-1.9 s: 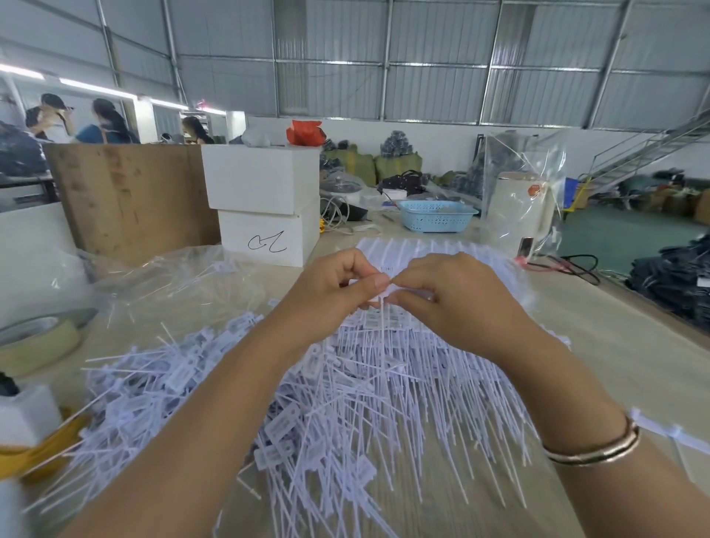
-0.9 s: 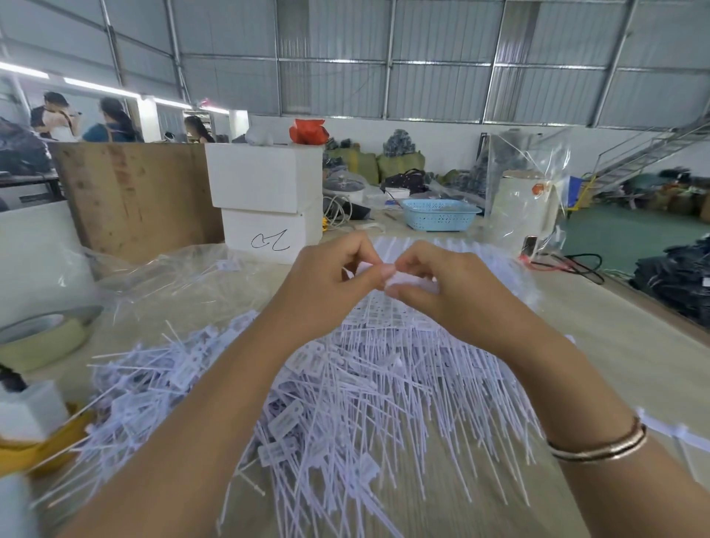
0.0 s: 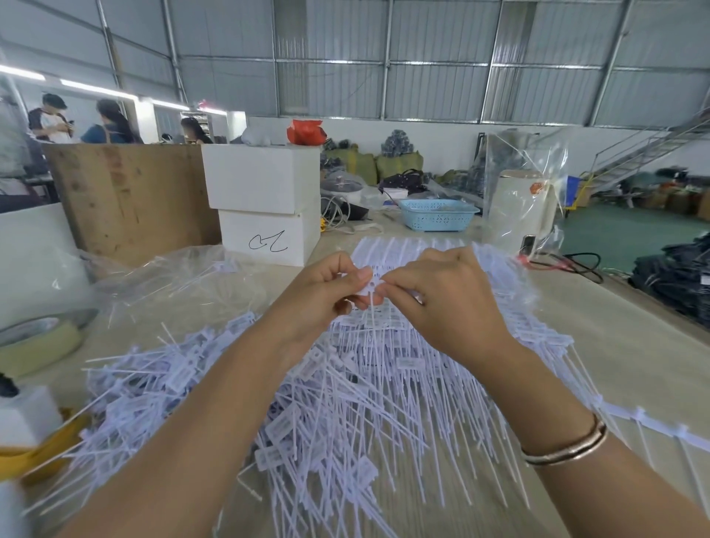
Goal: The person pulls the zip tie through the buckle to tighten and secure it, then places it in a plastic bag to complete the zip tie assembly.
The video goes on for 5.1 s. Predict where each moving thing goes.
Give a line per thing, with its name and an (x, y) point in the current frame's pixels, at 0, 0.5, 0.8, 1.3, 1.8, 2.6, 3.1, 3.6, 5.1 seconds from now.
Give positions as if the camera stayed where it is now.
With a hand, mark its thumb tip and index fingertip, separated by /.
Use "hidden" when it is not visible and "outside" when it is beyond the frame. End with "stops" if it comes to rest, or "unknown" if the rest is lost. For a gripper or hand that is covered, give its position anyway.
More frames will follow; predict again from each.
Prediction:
short strip of white zip ties: (402, 291) (411, 277) (383, 293) (396, 292) (390, 293) (415, 230) (335, 289) hidden hidden
white zip tie with tag: (366, 291) (313, 278) hidden hidden hidden hidden hidden hidden hidden
white zip tie with tag: hidden hidden hidden (358, 286) (364, 293) (297, 274) hidden hidden hidden
left hand: (376, 272)/(358, 289) (316, 255)/(317, 267) (375, 263)/(374, 273) (385, 284)/(380, 287) (374, 281)/(369, 288) (310, 256)/(310, 268) (282, 262)/(295, 268) (391, 377)/(385, 379) (377, 386)/(370, 387)
right hand: (379, 281)/(381, 302) (386, 265)/(367, 251) (387, 294)/(368, 270) (374, 293)/(387, 309) (374, 287)/(391, 308) (410, 232)/(401, 212) (328, 284)/(318, 276) (415, 344)/(412, 338) (405, 308)/(404, 306)

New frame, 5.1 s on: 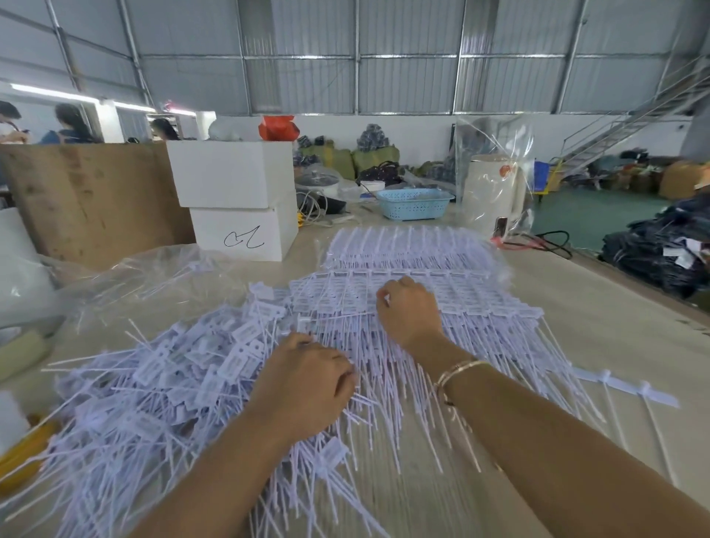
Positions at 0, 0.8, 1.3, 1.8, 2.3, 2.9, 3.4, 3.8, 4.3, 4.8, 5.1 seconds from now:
long strip of white zip ties: (405, 277) (401, 262) (428, 179) (422, 303) (426, 323) (431, 317) (426, 308) (428, 313) (423, 318) stops
white zip tie with tag: hidden hidden hidden hidden (304, 317) (307, 319) (294, 309) (247, 299) hidden hidden hidden
left hand: (358, 367)/(352, 369) (354, 364)/(350, 369) (297, 306)/(319, 322) (310, 299)/(308, 282) (311, 306)/(322, 308) (317, 300)/(326, 302) (287, 291)/(298, 289) (257, 281)/(260, 287) (326, 309)/(321, 320) (322, 310)/(324, 323) (320, 307)/(320, 324)
right hand: (382, 291)/(382, 290) (369, 259)/(369, 245) (401, 183)/(379, 174) (386, 308)/(360, 293) (310, 320)/(310, 324) (324, 325)/(328, 331) (321, 303)/(320, 315) (307, 312)/(301, 301) (333, 326)/(303, 285) (326, 326)/(339, 336) (322, 330)/(334, 343)

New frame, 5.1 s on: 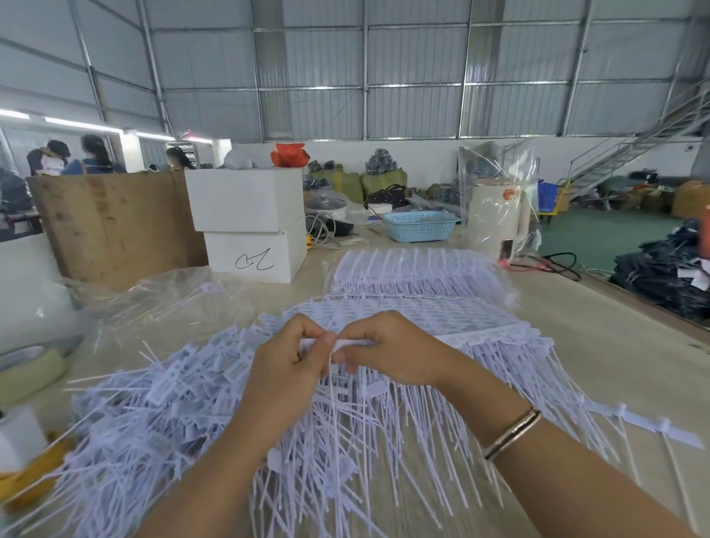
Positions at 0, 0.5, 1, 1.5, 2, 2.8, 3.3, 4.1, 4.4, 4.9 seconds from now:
long strip of white zip ties: (427, 343) (418, 331) (417, 330) (428, 330) (418, 337) (415, 334) (414, 319) (410, 348) (420, 361) (415, 364)
white zip tie with tag: (317, 346) (312, 337) (311, 335) (244, 313) hidden hidden hidden hidden hidden hidden
white zip tie with tag: hidden hidden hidden hidden (327, 345) (317, 342) (299, 327) hidden hidden hidden
left hand: (329, 330)/(328, 347) (319, 320)/(322, 337) (318, 318)/(323, 337) (257, 291)/(263, 307) (343, 336)/(335, 354) (326, 326)/(325, 342) (294, 314)/(297, 333) (342, 347)/(340, 354) (342, 355)/(343, 364) (342, 354)/(344, 365)
right hand: (331, 353)/(342, 366) (327, 340)/(342, 355) (328, 334)/(339, 347) (320, 330)/(311, 302) (317, 355)/(315, 295) (331, 343)/(342, 350) (331, 317)/(324, 329) (354, 365)/(337, 319) (364, 356)/(344, 339) (347, 361)/(338, 370)

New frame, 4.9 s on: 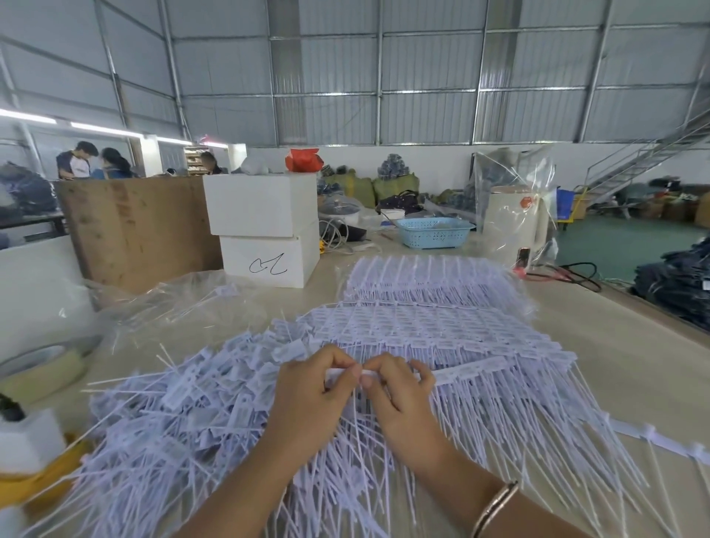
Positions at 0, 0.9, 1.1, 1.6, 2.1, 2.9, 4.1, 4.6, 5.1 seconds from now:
long strip of white zip ties: (433, 377) (430, 377) (431, 374) (432, 373) (444, 378) (424, 368) (431, 375) (431, 378) (419, 372)
white zip tie with tag: (342, 376) (340, 377) (340, 372) (342, 371) (284, 336) hidden hidden hidden hidden
left hand: (358, 365)/(359, 376) (353, 367)/(355, 377) (350, 361)/(355, 374) (345, 359)/(364, 363) (290, 335)/(283, 339) (356, 364)/(354, 384) (335, 348)/(335, 386) (299, 330)/(270, 337) (365, 373)/(349, 399)
right hand: (363, 372)/(354, 381) (353, 378)/(356, 381) (355, 376)/(358, 379) (357, 373)/(365, 383) (368, 368)/(359, 359) (371, 367)/(359, 364) (363, 369)/(362, 381) (388, 384)/(363, 355) (375, 378)/(358, 352)

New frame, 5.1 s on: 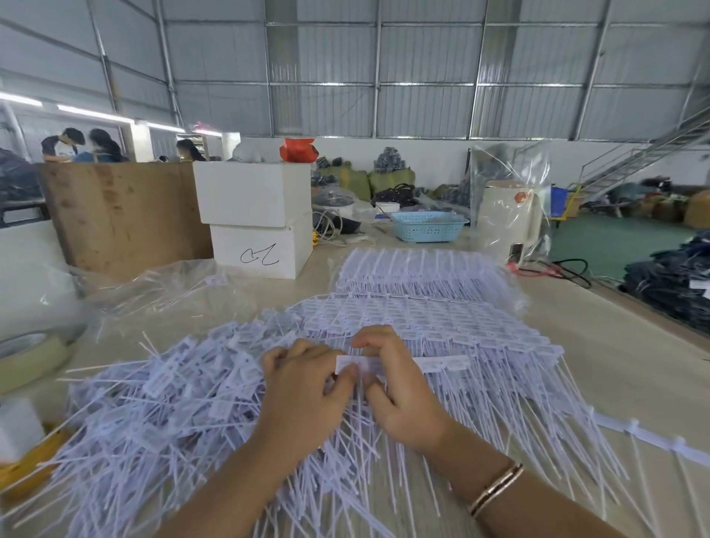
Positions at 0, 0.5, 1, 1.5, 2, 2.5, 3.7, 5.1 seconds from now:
long strip of white zip ties: (408, 364) (390, 377) (384, 385) (387, 384) (393, 379) (387, 377) (389, 370) (385, 331)
white zip tie with tag: (351, 364) (321, 361) (326, 372) (327, 370) (324, 363) (328, 360) hidden hidden
white zip tie with tag: hidden hidden hidden hidden hidden hidden (345, 357) (288, 335)
left hand: (354, 365)/(336, 391) (321, 362)/(318, 372) (345, 362)/(331, 382) (336, 355)/(326, 391) (333, 342)/(331, 379) (338, 342)/(340, 361) (357, 342)/(346, 355) (299, 308)/(301, 349)
right hand: (364, 370)/(347, 343) (346, 359)/(353, 371) (344, 381)/(341, 383) (346, 373)/(350, 380) (347, 359)/(348, 369) (348, 352)/(352, 369) (372, 364)/(353, 319) (353, 329)/(349, 331)

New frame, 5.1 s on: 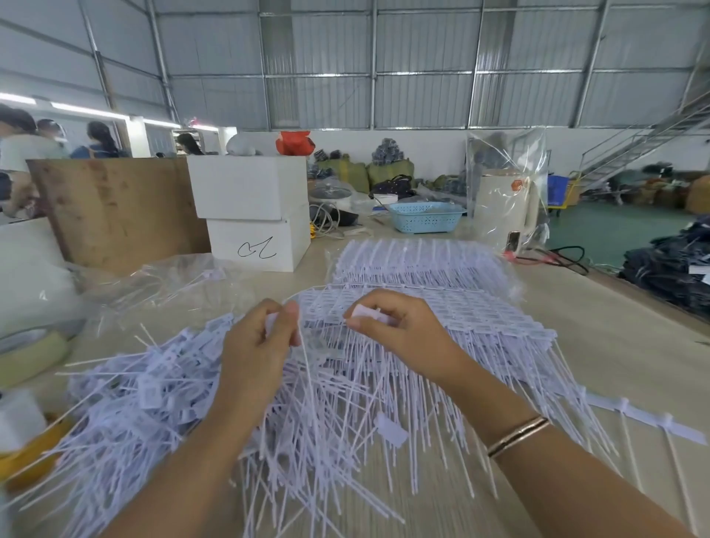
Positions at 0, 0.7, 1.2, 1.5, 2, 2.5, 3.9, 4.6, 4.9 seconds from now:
long strip of white zip ties: (377, 318) (365, 336) (368, 339) (357, 335) (371, 319) (364, 315) (353, 326) (337, 310) (279, 316)
white zip tie with tag: hidden (334, 338) (319, 340) (309, 336) (288, 321) hidden hidden hidden hidden
white zip tie with tag: hidden hidden hidden hidden hidden (346, 314) (300, 324) hidden hidden
left hand: (292, 297)/(295, 337) (352, 328)/(339, 338) (337, 332)/(331, 338) (328, 323)/(325, 342) (292, 302)/(293, 319) (272, 308)/(252, 290) (303, 306)/(310, 324) (254, 307)/(239, 305) (252, 323)/(258, 316)
right hand: (346, 317)/(342, 319) (346, 332)/(336, 264) (346, 347)/(358, 353) (336, 340)/(340, 344) (351, 313)/(339, 317) (346, 322)/(349, 300) (333, 322)/(332, 334) (342, 317)/(315, 298) (286, 322)/(252, 301)

